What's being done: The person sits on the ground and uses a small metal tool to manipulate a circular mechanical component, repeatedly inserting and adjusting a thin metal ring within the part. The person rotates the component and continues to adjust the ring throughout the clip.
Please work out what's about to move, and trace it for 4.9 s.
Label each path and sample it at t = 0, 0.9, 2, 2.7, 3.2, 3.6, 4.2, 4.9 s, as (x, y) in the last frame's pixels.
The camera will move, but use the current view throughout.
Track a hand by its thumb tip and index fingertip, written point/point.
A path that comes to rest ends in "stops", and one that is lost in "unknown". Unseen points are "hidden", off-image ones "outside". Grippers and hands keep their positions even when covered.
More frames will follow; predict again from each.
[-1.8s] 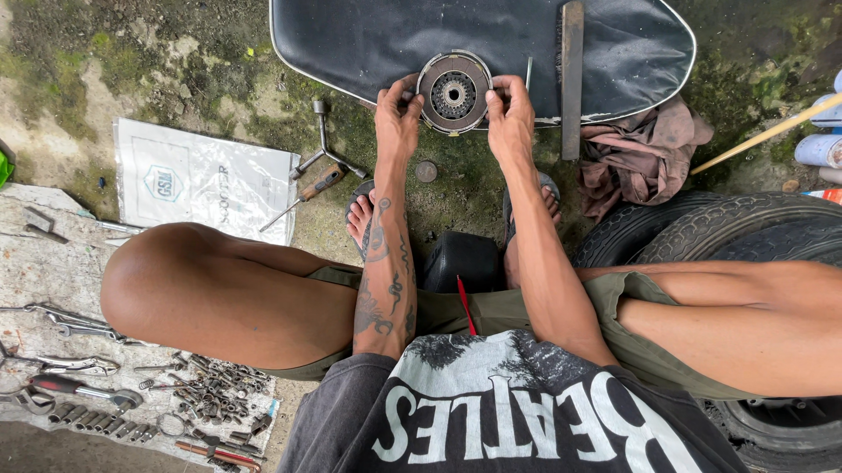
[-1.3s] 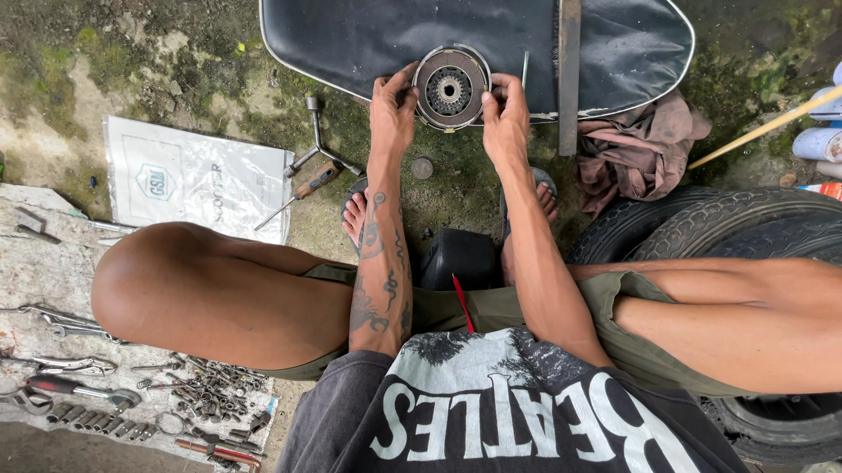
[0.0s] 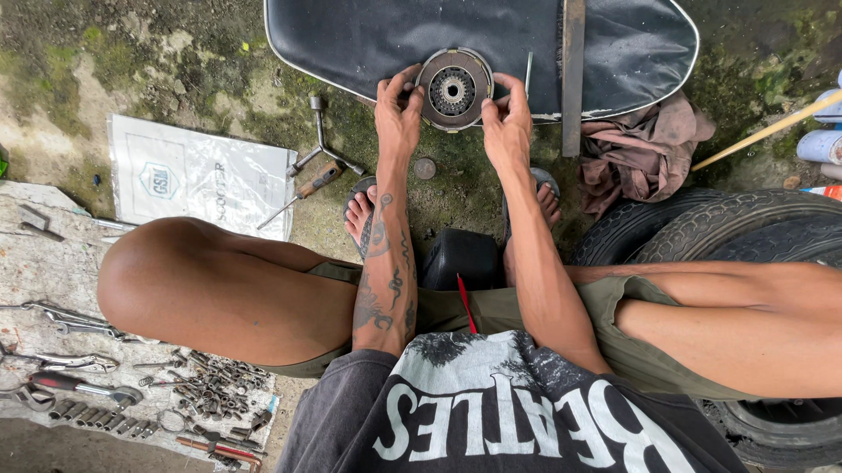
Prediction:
left hand: (418, 91)/(417, 67) (444, 133)/(408, 76) (437, 129)/(411, 78) (419, 103)/(415, 79) stops
right hand: (490, 102)/(493, 79) (489, 108)/(496, 93) (481, 114)/(496, 88) (491, 103)/(495, 79) (482, 123)/(494, 68) (483, 117)/(490, 66) (487, 98)/(489, 76) (485, 100)/(483, 73)

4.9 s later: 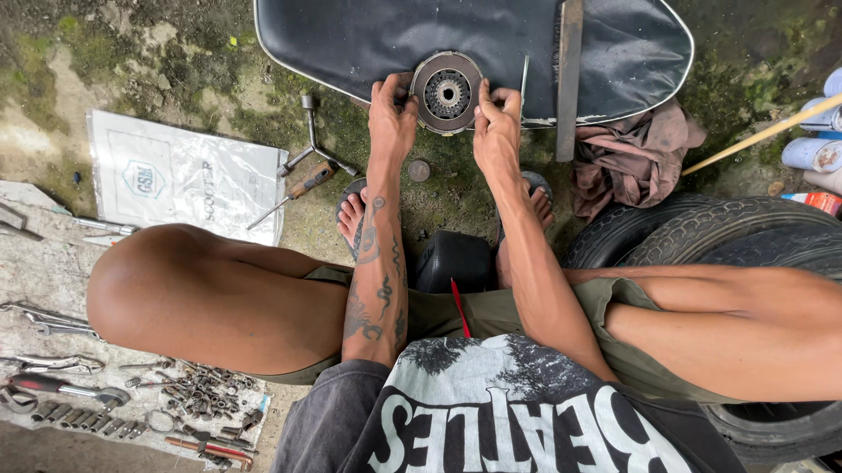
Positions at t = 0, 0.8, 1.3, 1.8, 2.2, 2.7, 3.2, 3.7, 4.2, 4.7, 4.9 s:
left hand: (410, 102)/(412, 82) (406, 94)/(424, 64) (405, 92)/(419, 63) (418, 130)/(408, 74) (424, 124)/(406, 72) (422, 120)/(404, 72) (422, 121)/(406, 70) (453, 131)/(404, 70) (465, 124)/(406, 69) (439, 115)/(403, 67) (422, 98)/(411, 58)
right hand: (480, 105)/(479, 78) (480, 95)/(483, 87) (484, 95)/(481, 80) (489, 93)/(487, 77) (488, 90)/(486, 75) (488, 100)/(484, 81) (484, 98)/(482, 83) (480, 116)/(483, 81) (478, 113)/(479, 75) (476, 114)/(480, 77) (481, 93)/(483, 63)

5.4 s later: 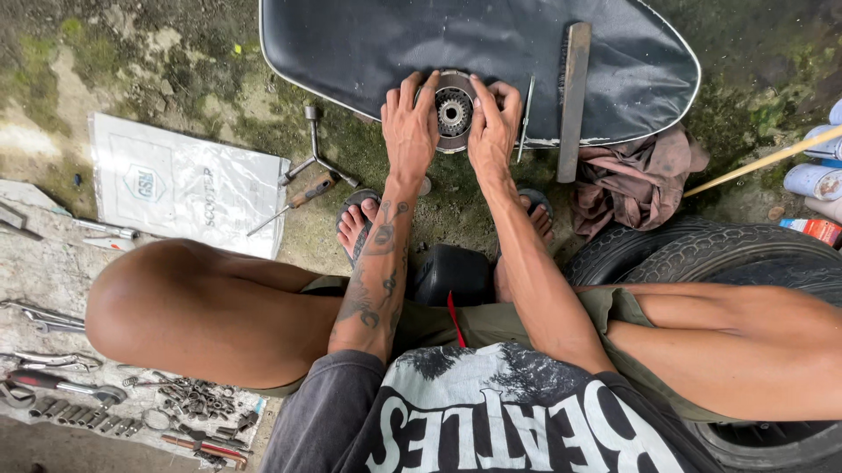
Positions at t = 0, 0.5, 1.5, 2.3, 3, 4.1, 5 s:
round metal clutch assembly: (450, 112) (450, 117) (449, 111) (448, 126) (446, 123) (445, 126) (463, 159)
left hand: (429, 104)/(433, 75) (433, 90)/(434, 77) (436, 78)/(442, 61) (412, 120)/(414, 101) (415, 115)/(418, 95) (413, 124)/(410, 123) (425, 158)/(436, 174)
right hand: (482, 102)/(473, 79) (479, 92)/(471, 78) (475, 83)/(475, 83) (454, 89)/(447, 86) (449, 85)/(450, 75) (459, 109)/(463, 95) (495, 145)/(492, 126)

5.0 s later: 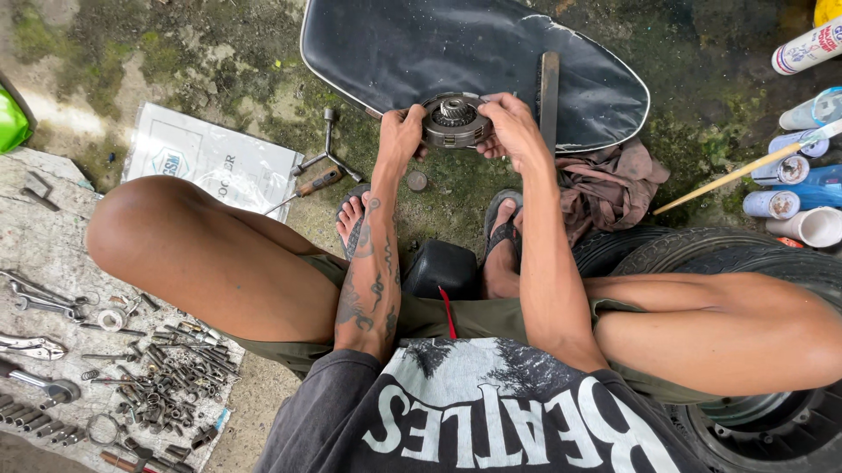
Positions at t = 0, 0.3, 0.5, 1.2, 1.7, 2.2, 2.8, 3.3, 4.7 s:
round metal clutch assembly: (455, 121) (457, 109) (459, 104) (451, 118) (444, 112) (443, 109) (454, 113) (456, 115) (461, 92)
left hand: (424, 113)/(431, 130) (415, 100)/(431, 111) (416, 94)/(432, 109) (435, 94)/(430, 91) (426, 86)/(427, 87) (423, 83)/(426, 85) (426, 90)/(432, 102) (426, 102)/(435, 105) (438, 101)/(429, 77)
right hand: (482, 109)/(481, 99) (490, 102)/(487, 90) (494, 99)/(490, 86) (472, 112)/(470, 102) (463, 96)/(468, 92) (457, 90)/(464, 90) (477, 100)/(467, 101) (491, 87)/(475, 98) (484, 97)/(488, 96)

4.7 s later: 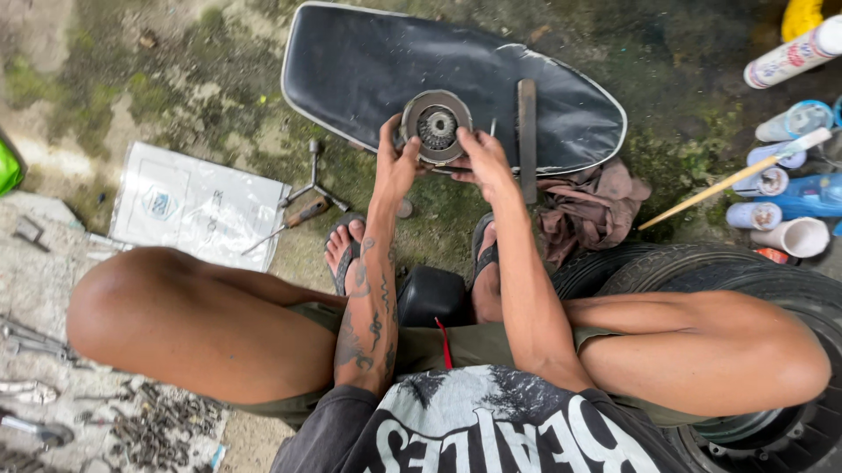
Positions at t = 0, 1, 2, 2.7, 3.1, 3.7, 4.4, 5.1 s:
round metal clutch assembly: (438, 127) (425, 147) (427, 161) (431, 153) (426, 158) (421, 166) (423, 153) (425, 150)
left hand: (415, 139)/(405, 115) (402, 134)/(408, 135) (416, 145)/(407, 148) (415, 135)/(414, 131) (412, 141)/(411, 143) (411, 147)/(404, 146) (399, 141)/(400, 145) (401, 137)/(403, 138)
right hand: (461, 130)/(467, 128) (453, 126)/(442, 123) (453, 146)/(449, 137) (451, 136)/(445, 124) (448, 140)/(439, 131) (437, 149)/(437, 145) (447, 140)/(442, 136) (451, 135)/(446, 133)

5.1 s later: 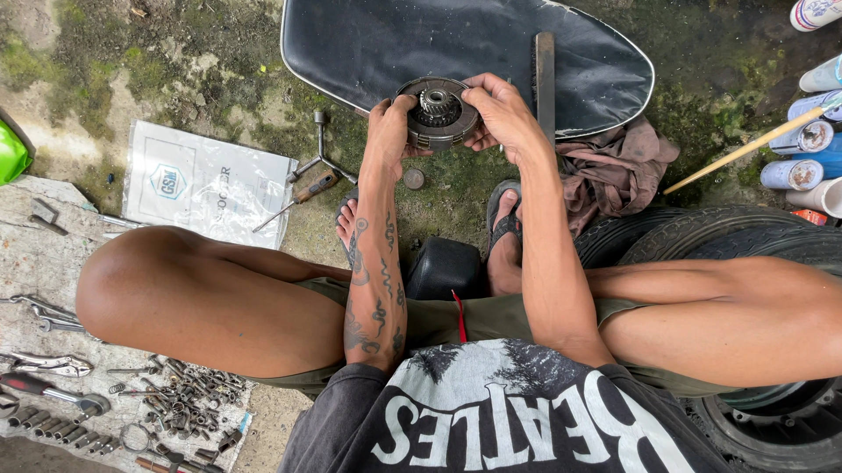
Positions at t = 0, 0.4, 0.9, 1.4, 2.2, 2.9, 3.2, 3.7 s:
round metal clutch assembly: (438, 113) (436, 116) (437, 112) (435, 109) (443, 113) (441, 107) (446, 90) (450, 80)
left hand: (412, 99)/(414, 101) (411, 102)/(415, 107) (412, 99)/(412, 95) (409, 93)/(407, 90) (413, 77)/(412, 96) (423, 92)/(419, 99) (428, 114)/(421, 75) (432, 120)/(415, 56)
right hand: (466, 95)/(460, 94) (466, 98)/(461, 100) (468, 97)/(462, 92) (458, 104)/(460, 86) (466, 110)/(454, 100) (471, 103)/(461, 87) (476, 92)/(478, 64) (480, 83)/(479, 45)

